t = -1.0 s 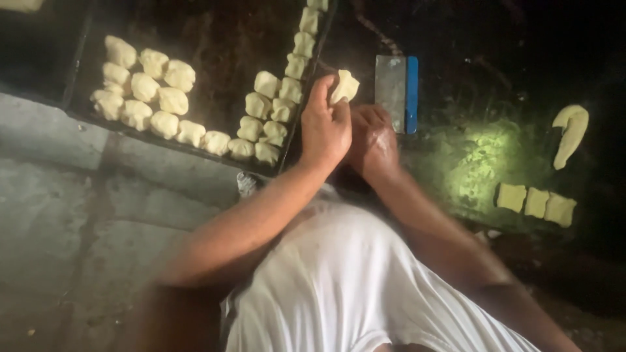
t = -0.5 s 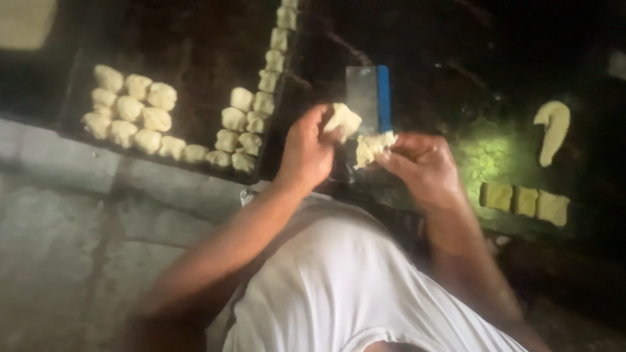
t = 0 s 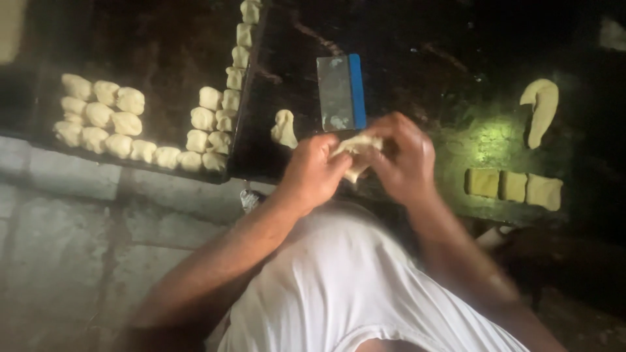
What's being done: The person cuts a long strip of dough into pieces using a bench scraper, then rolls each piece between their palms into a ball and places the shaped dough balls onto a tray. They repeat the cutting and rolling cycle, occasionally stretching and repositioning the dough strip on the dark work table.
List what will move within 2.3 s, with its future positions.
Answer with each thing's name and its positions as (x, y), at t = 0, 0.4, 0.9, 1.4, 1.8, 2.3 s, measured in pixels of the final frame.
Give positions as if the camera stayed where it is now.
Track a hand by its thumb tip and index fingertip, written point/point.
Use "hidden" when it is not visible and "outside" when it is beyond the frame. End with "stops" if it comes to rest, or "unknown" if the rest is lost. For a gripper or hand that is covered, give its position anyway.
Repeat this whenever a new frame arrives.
small pale dough piece: (357, 154) (358, 161) (363, 162) (341, 149) (315, 139) (286, 139)
left hand: (349, 160)/(349, 163) (350, 155)/(350, 136) (362, 172)/(359, 145) (343, 147)/(347, 136) (311, 139)/(314, 125) (284, 149)/(288, 140)
right hand: (361, 147)/(365, 133) (370, 170)/(371, 158) (369, 149)/(374, 139) (355, 178)/(355, 174) (350, 173)/(353, 145) (294, 132)/(284, 120)

